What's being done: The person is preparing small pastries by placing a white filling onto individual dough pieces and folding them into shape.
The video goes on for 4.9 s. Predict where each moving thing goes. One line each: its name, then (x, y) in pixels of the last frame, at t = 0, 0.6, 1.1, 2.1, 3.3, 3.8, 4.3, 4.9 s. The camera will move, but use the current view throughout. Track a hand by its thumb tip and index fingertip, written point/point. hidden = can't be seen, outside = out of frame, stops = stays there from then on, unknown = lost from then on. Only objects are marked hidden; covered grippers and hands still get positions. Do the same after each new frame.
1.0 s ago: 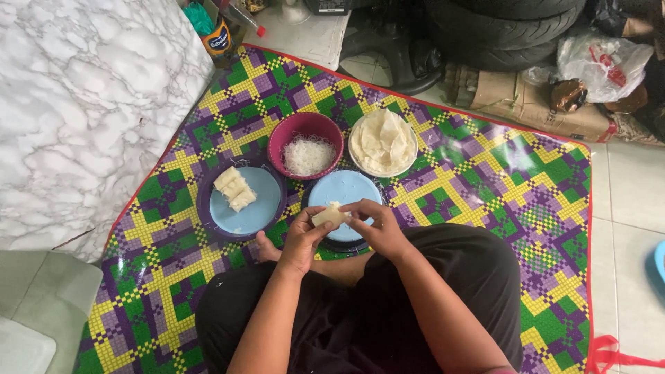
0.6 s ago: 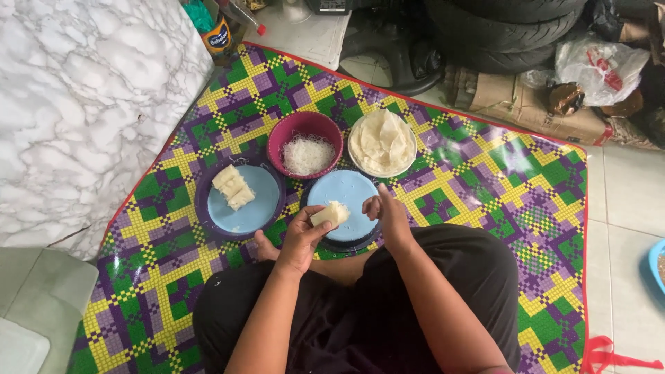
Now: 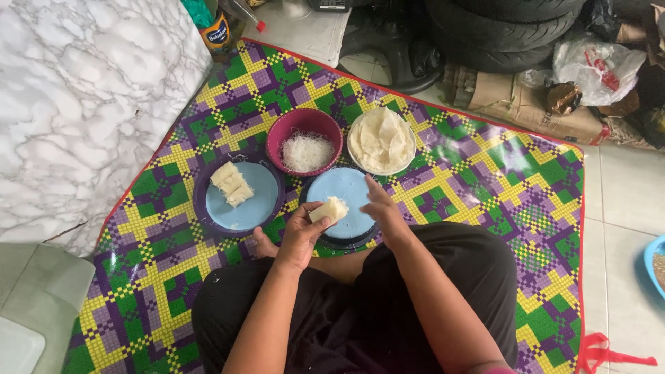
left hand: (329, 220)/(321, 205) (338, 225)/(329, 208) (341, 229)/(331, 208) (337, 226)/(329, 206) (337, 225)/(329, 207) (340, 228)/(333, 208) (324, 215)/(315, 200) (326, 213)/(316, 199)
right hand: (359, 209)/(361, 191) (338, 223)/(339, 195) (345, 222)/(345, 209) (342, 222)/(342, 210) (343, 222)/(344, 209) (340, 225)/(341, 209) (349, 215)/(343, 204) (350, 209)/(344, 199)

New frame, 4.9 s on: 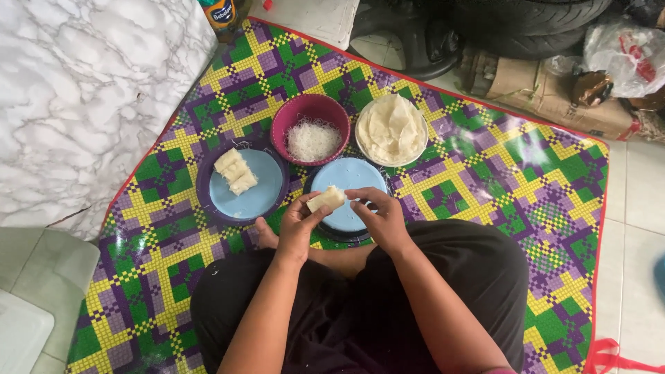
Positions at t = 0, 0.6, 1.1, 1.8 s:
left hand: (328, 208)/(318, 192) (338, 206)/(327, 190) (343, 209)/(334, 192) (341, 209)/(333, 192)
right hand: (353, 206)/(347, 195) (351, 206)/(348, 193) (348, 205)/(352, 196) (362, 193)/(364, 192)

